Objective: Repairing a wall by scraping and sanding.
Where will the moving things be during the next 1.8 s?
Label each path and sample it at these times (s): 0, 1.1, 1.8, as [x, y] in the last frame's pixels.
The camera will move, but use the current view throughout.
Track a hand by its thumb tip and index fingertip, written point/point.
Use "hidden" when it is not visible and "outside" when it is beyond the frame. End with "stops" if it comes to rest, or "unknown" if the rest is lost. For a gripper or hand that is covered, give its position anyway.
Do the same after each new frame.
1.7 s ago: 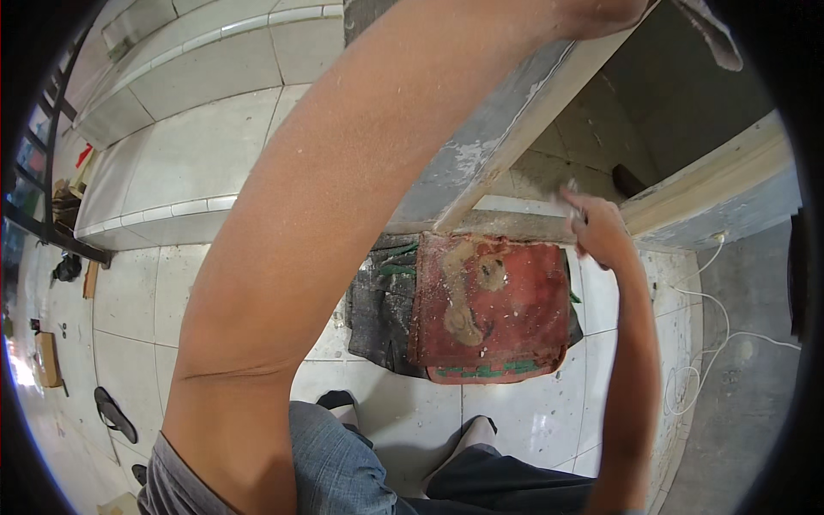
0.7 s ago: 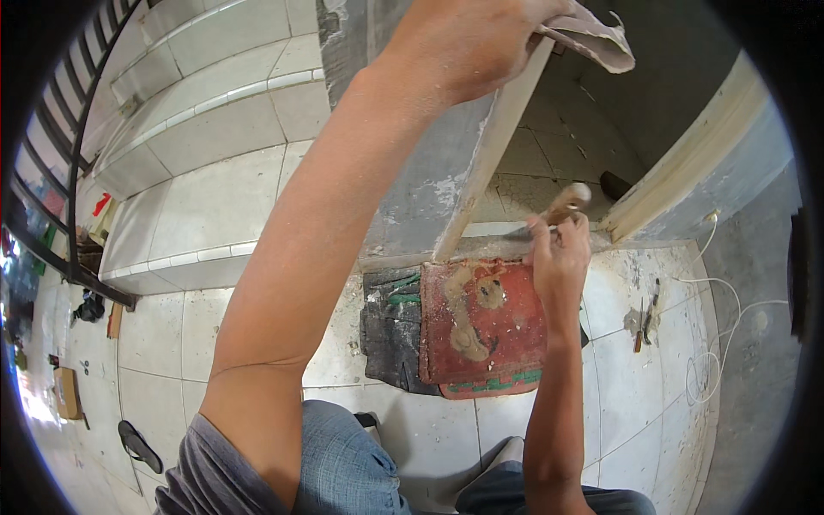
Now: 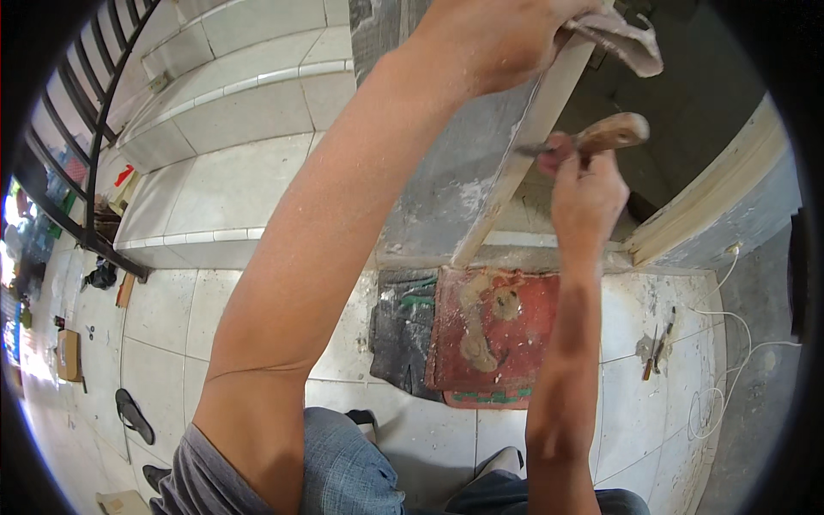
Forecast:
wooden-handled scraper: [590, 139] [584, 183] [577, 179]
right hand: [563, 141]/[559, 138] [553, 166]/[554, 175] [546, 169]/[551, 174]

